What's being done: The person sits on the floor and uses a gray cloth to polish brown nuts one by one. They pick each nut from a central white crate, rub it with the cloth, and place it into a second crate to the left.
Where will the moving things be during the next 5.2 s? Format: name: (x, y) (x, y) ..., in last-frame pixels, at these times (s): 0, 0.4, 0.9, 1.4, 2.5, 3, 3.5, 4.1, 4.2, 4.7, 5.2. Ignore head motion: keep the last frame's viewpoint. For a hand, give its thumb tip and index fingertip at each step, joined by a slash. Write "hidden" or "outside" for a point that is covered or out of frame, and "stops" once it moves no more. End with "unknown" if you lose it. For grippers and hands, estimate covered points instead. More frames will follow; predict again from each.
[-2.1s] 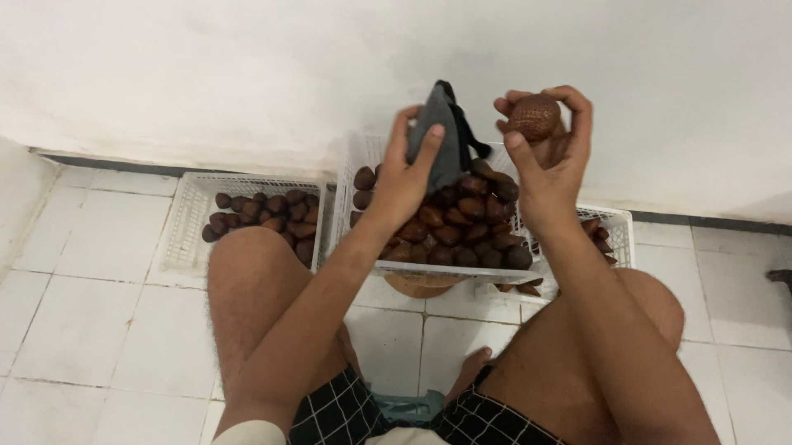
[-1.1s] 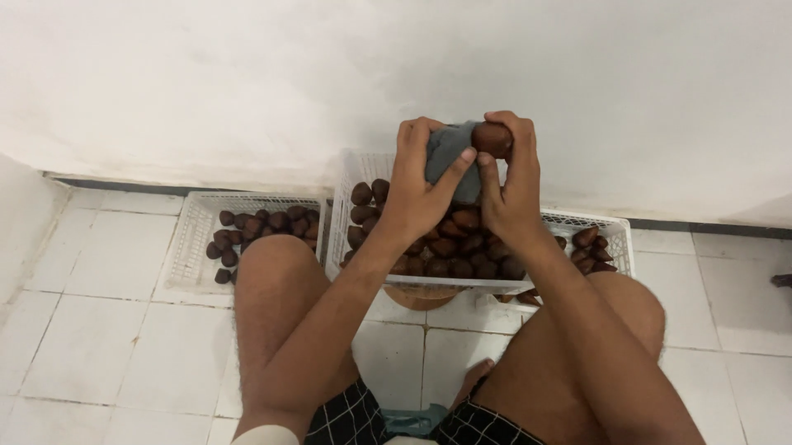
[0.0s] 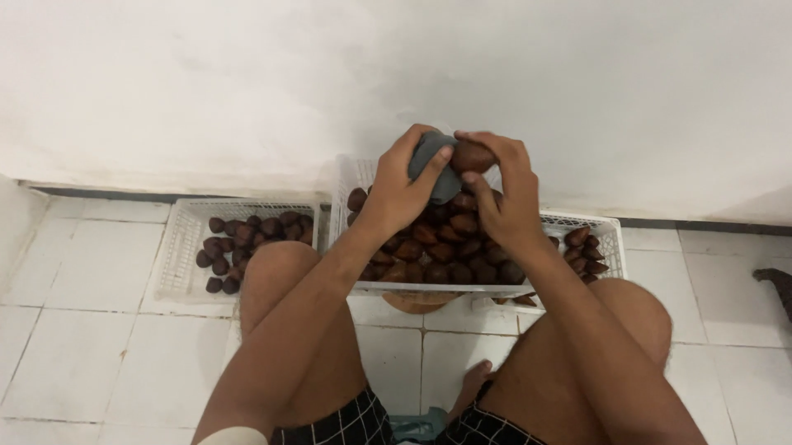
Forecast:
gray cloth: (434, 164) (428, 168) (431, 161) (427, 164) (438, 192) (429, 179) (421, 171) (431, 176) (426, 173) (417, 158) (413, 155)
brown teardrop-shaped nut: (471, 157) (465, 152) (470, 165) (472, 157) (471, 195) (470, 149) (457, 155) (463, 151) (461, 153) stops
left hand: (447, 143)/(445, 143) (445, 144)/(437, 141) (436, 137)/(434, 140) (431, 137)/(433, 140) (451, 176)/(456, 165) (432, 155)/(436, 155) (418, 135)/(424, 138) (430, 148)/(438, 156) (425, 144)/(435, 150) (410, 130)/(416, 127) (412, 133)/(412, 121)
right hand: (467, 171)/(475, 133) (460, 168)/(461, 135) (459, 178)/(455, 149) (462, 167)/(462, 135) (488, 160)/(447, 156) (481, 154)/(472, 129) (454, 166)/(467, 143) (453, 163)/(475, 142) (454, 165)/(471, 142) (462, 168)/(476, 146) (457, 174)/(466, 135)

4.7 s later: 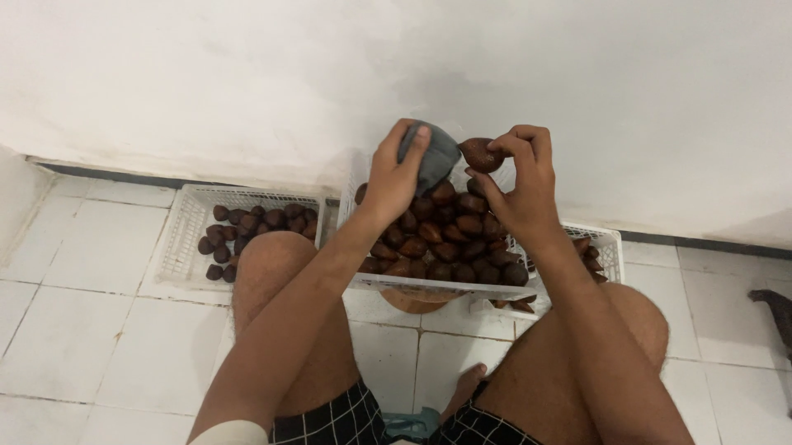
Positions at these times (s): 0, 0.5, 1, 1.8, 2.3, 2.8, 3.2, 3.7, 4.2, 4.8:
gray cloth: (431, 153) (427, 149) (447, 168) (452, 176) (417, 139) (437, 184) (438, 176) (430, 170) (399, 167) (382, 195)
brown teardrop-shaped nut: (481, 155) (478, 154) (489, 150) (483, 156) (481, 155) (477, 152) (462, 167) (455, 165) (439, 165) (437, 151)
left hand: (428, 124)/(431, 123) (430, 126)/(428, 116) (453, 151)/(451, 134) (465, 182)/(470, 152) (410, 118)/(419, 110) (451, 162)/(454, 153) (451, 176)/(452, 158) (435, 175)/(442, 156) (412, 157)/(417, 136) (388, 172)/(396, 157)
right hand: (474, 166)/(490, 144) (470, 170)/(482, 132) (478, 164)/(496, 135) (475, 170)/(477, 137) (478, 170)/(482, 134) (471, 171)/(476, 132) (453, 185)/(461, 126) (450, 184)/(453, 127) (431, 182)/(441, 139) (416, 155)/(438, 125)

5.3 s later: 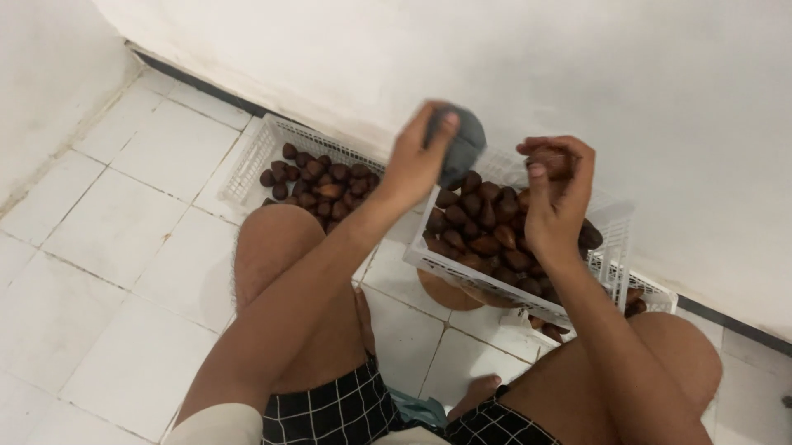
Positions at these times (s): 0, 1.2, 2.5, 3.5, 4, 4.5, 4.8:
gray cloth: (457, 142) (512, 175) (555, 193) (545, 177) (551, 173) (555, 180) (548, 180)
brown teardrop-shaped nut: (549, 163) (543, 175) (611, 191) (578, 178) (566, 194) (581, 183) (571, 185)
left hand: (464, 118)/(462, 106) (522, 179)/(535, 155) (579, 164)/(589, 164) (558, 145)/(569, 145) (567, 148)/(574, 145) (570, 150)/(580, 148) (565, 149)/(573, 147)
right hand: (535, 161)/(548, 139) (520, 196)/(549, 144) (588, 199)/(619, 161) (586, 192)/(593, 160) (554, 207)/(584, 162) (565, 194)/(595, 156) (585, 187)/(576, 163)

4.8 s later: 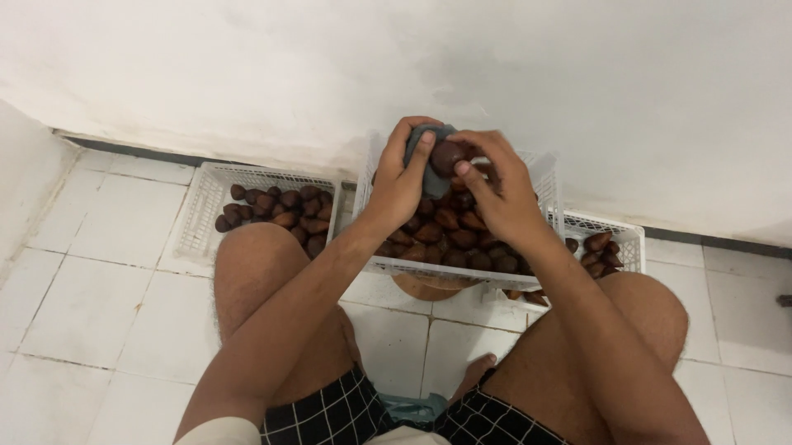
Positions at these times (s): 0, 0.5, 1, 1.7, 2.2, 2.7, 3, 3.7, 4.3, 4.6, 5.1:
gray cloth: (428, 158) (434, 163) (433, 169) (365, 136) (375, 150) (376, 161) (350, 144) (212, 172) (167, 206) (177, 198) (240, 167)
brown teardrop-shaped nut: (449, 157) (465, 146) (462, 147) (436, 141) (416, 146) (407, 151) (400, 161) (350, 280) hidden hidden hidden
left hand: (428, 125)/(445, 120) (434, 133)/(445, 125) (428, 125)/(446, 119) (348, 118)/(362, 97) (365, 130)/(374, 116) (367, 132)/(381, 117) (328, 121)/(349, 106) (237, 187)/(210, 156) (190, 213)/(167, 190) (196, 206)/(177, 181) (255, 178)/(244, 150)
right hand: (459, 156)/(450, 135) (448, 166)/(467, 127) (451, 164)/(483, 129) (424, 158)/(436, 121) (406, 164)/(423, 123) (412, 163)/(416, 121) (405, 164)/(397, 135) (349, 298)/(333, 276) (313, 246)/(312, 244) (300, 240)/(299, 235) (306, 164)/(302, 158)

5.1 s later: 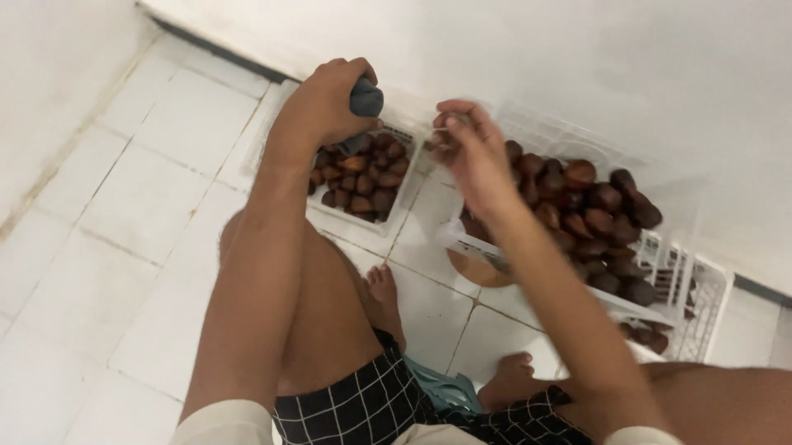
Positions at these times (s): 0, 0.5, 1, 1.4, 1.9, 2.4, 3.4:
gray cloth: (363, 106) (488, 139) (535, 159) (531, 164) (653, 148) (656, 149) (625, 130)
brown teardrop-shaped nut: (605, 197) (605, 197) (605, 197) (606, 195) (661, 174) (724, 168) (721, 189)
left hand: (376, 123)/(370, 88) (492, 167)/(506, 120) (533, 187)/(550, 145) (529, 190)/(545, 153) (663, 143)/(671, 110) (674, 133)/(664, 118) (629, 129)/(644, 106)
right hand: (444, 124)/(440, 115) (683, 227)/(662, 207) (609, 237)/(607, 209) (598, 229)/(597, 202) (660, 191)/(661, 154) (710, 187)/(725, 147) (746, 212)/(710, 167)

